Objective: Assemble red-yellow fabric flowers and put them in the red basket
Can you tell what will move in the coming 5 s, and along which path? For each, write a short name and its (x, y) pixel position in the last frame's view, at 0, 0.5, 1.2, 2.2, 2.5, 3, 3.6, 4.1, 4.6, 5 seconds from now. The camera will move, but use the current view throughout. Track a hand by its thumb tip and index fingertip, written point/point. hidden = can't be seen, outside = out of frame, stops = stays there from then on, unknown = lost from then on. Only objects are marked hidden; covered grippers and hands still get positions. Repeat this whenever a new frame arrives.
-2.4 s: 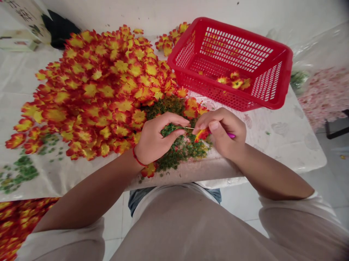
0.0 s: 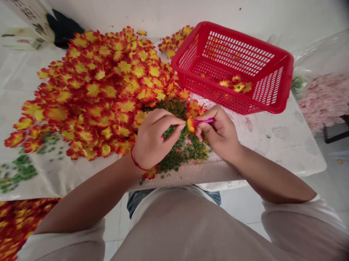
pink-handled needle tool: (204, 121) (202, 122) (285, 81) (231, 124) (231, 124) (223, 134) (222, 133) (221, 133) (241, 113) (237, 119)
red-yellow fabric flower: (191, 124) (190, 126) (264, 74) hidden hidden hidden hidden hidden hidden hidden
left hand: (181, 124)/(184, 125) (181, 127)/(182, 132) (173, 117)/(178, 105) (180, 119)/(183, 119) (178, 118)/(181, 120) (179, 114)/(180, 119) (184, 117)/(181, 121) (187, 126)/(181, 129) (189, 128)/(192, 120) (189, 126)/(193, 121)
right hand: (198, 123)/(202, 123) (194, 124)/(198, 126) (269, 75)/(273, 74) (214, 111)/(216, 110) (213, 111)/(214, 114) (200, 131)/(206, 130) (197, 136)/(205, 132) (205, 124)/(193, 130) (235, 93)/(232, 104) (222, 101)/(218, 114)

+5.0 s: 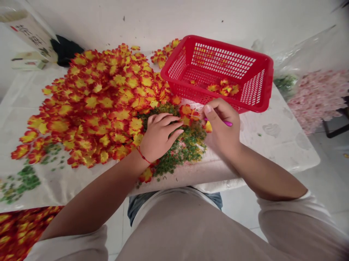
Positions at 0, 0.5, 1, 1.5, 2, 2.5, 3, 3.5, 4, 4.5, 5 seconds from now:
pink-handled needle tool: (220, 120) (211, 132) (207, 134) (202, 136) (210, 132) (210, 133) (213, 137) (206, 141) (202, 141) (209, 131) (213, 127)
red-yellow fabric flower: (184, 120) (172, 122) (173, 125) (179, 130) (191, 130) (195, 133) (195, 137) (189, 141) (184, 138) (193, 127) (197, 127)
small red-yellow petal layer: hidden hidden hidden hidden (161, 128) (165, 130) (175, 130) (177, 129) (177, 132) hidden hidden
left hand: (181, 129)/(186, 125) (172, 120)/(163, 121) (171, 121)/(164, 126) (174, 128)/(171, 132) (159, 130)/(165, 120) (166, 129)/(170, 121) (173, 129)/(172, 124) (173, 130)/(171, 128) (176, 133)/(173, 131) (169, 130)/(173, 130) (173, 139)/(176, 141)
right hand: (204, 106)/(204, 117) (192, 127)/(192, 130) (187, 132)/(186, 132) (182, 136)/(181, 130) (191, 127)/(187, 128) (192, 128)/(191, 134) (197, 135)/(192, 139) (188, 143)/(186, 144) (184, 143)/(181, 137) (193, 126)/(188, 121) (195, 119)/(196, 116)

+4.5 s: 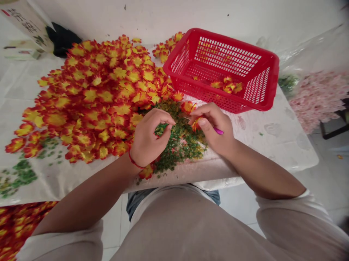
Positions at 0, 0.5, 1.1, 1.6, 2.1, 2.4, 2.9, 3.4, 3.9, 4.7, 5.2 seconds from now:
pink-handled needle tool: (213, 128) (217, 124) (216, 127) (216, 129) (217, 133) (218, 136) (216, 135) (211, 135) (206, 126) (197, 123) (196, 126)
red-yellow fabric flower: (196, 123) (200, 124) (199, 129) (199, 131) (199, 135) (201, 137) (198, 137) (193, 137) (189, 127) (184, 126) (185, 127)
left hand: (171, 126)/(175, 127) (174, 136)/(177, 138) (174, 127)/(179, 127) (174, 125)/(177, 126) (181, 127)/(174, 123) (185, 133)/(171, 124) (189, 139)/(174, 128) (184, 131)/(179, 130) (177, 125)/(175, 129) (174, 128)/(167, 131) (173, 129)/(165, 137)
right hand: (196, 122)/(191, 117) (198, 116)/(200, 113) (198, 120)/(197, 119) (197, 121)/(196, 121) (197, 128)/(196, 126) (201, 132)/(198, 130) (197, 132)/(195, 131) (190, 136)/(190, 135) (191, 126)/(191, 121) (189, 126)/(195, 126) (191, 129)/(194, 131)

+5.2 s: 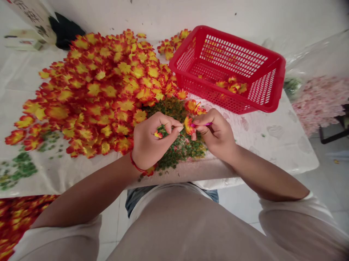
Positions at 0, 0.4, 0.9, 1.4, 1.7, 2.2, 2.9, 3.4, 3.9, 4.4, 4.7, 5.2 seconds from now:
pink-handled needle tool: (201, 125) (202, 124) (201, 122) hidden hidden hidden hidden (226, 110) (277, 73) (240, 121) (221, 129) (220, 128)
red-yellow fabric flower: (189, 125) (189, 123) (189, 121) (190, 124) (192, 126) (192, 127) (191, 127) (213, 103) (240, 88) hidden hidden hidden
left hand: (177, 127)/(169, 134) (179, 124)/(174, 126) (178, 122)/(182, 124) (180, 125)/(184, 126) (181, 126)/(187, 127) (182, 126)/(189, 128) (182, 126)/(185, 127) (168, 120)/(160, 100) (162, 115)/(175, 116) (175, 127)/(177, 130) (177, 124)/(178, 128) (178, 128)/(178, 129)
right hand: (196, 127)/(198, 129) (195, 126)/(198, 127) (196, 123)/(197, 127) (199, 126)/(194, 133) (198, 126)/(198, 133) (197, 127)/(200, 133) (194, 126)/(197, 130) (218, 109)/(223, 108) (266, 73)/(259, 78) (224, 108)/(224, 107) (203, 120)/(202, 122) (201, 119)/(202, 123)

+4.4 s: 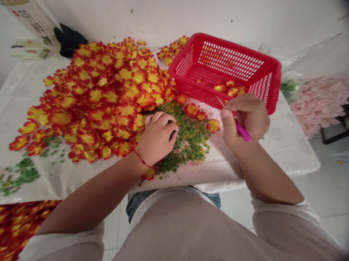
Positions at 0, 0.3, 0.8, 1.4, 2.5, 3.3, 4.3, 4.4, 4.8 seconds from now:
pink-handled needle tool: (238, 125) (220, 133) (218, 132) (213, 142) (210, 143) (231, 128) (210, 137) (211, 137) (216, 134)
red-yellow fabric flower: (201, 115) (201, 115) (201, 115) (201, 115) (201, 115) (200, 116) (186, 119) (187, 121) (198, 130)
left hand: (175, 131)/(177, 134) (177, 128)/(178, 132) (178, 131)/(178, 132) (179, 124)/(179, 126) (191, 136)/(182, 129) (195, 133)/(198, 116) (180, 123)/(187, 117) (180, 124)/(188, 118) (185, 136)/(201, 130)
right hand: (222, 113)/(222, 112) (202, 125)/(201, 126) (200, 124)/(201, 127) (196, 141)/(196, 141) (190, 141)/(185, 138) (216, 111)/(215, 115) (195, 135)/(194, 132) (196, 133)/(193, 132) (205, 126)/(194, 119)

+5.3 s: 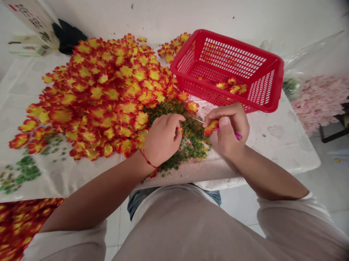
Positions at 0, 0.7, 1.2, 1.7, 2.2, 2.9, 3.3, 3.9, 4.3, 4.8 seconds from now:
pink-handled needle tool: (225, 131) (217, 139) (215, 135) (221, 124) (223, 129) (220, 137) (219, 132) (220, 137) (220, 138) (214, 134)
red-yellow fabric flower: (211, 128) (200, 135) (197, 131) (204, 123) (209, 126) (204, 135) (204, 129) (202, 136) (202, 136) (197, 134)
small red-yellow petal layer: (180, 130) (186, 128) (193, 129) hidden hidden hidden hidden hidden hidden hidden
left hand: (176, 129)/(184, 122) (181, 123)/(182, 122) (185, 129)/(189, 122) (178, 131)/(185, 126) (178, 126)/(184, 123) (179, 127)/(185, 124) (181, 127)/(187, 127) (180, 127)/(188, 127) (182, 128)/(190, 126) (184, 129)/(190, 129)
right hand: (221, 121)/(211, 119) (201, 137)/(194, 132) (208, 126)/(195, 121) (229, 110)/(203, 113) (223, 119)/(204, 118) (216, 132)/(201, 129) (213, 125)/(200, 120) (211, 135)/(199, 130) (210, 134)/(198, 130) (205, 127)/(198, 128)

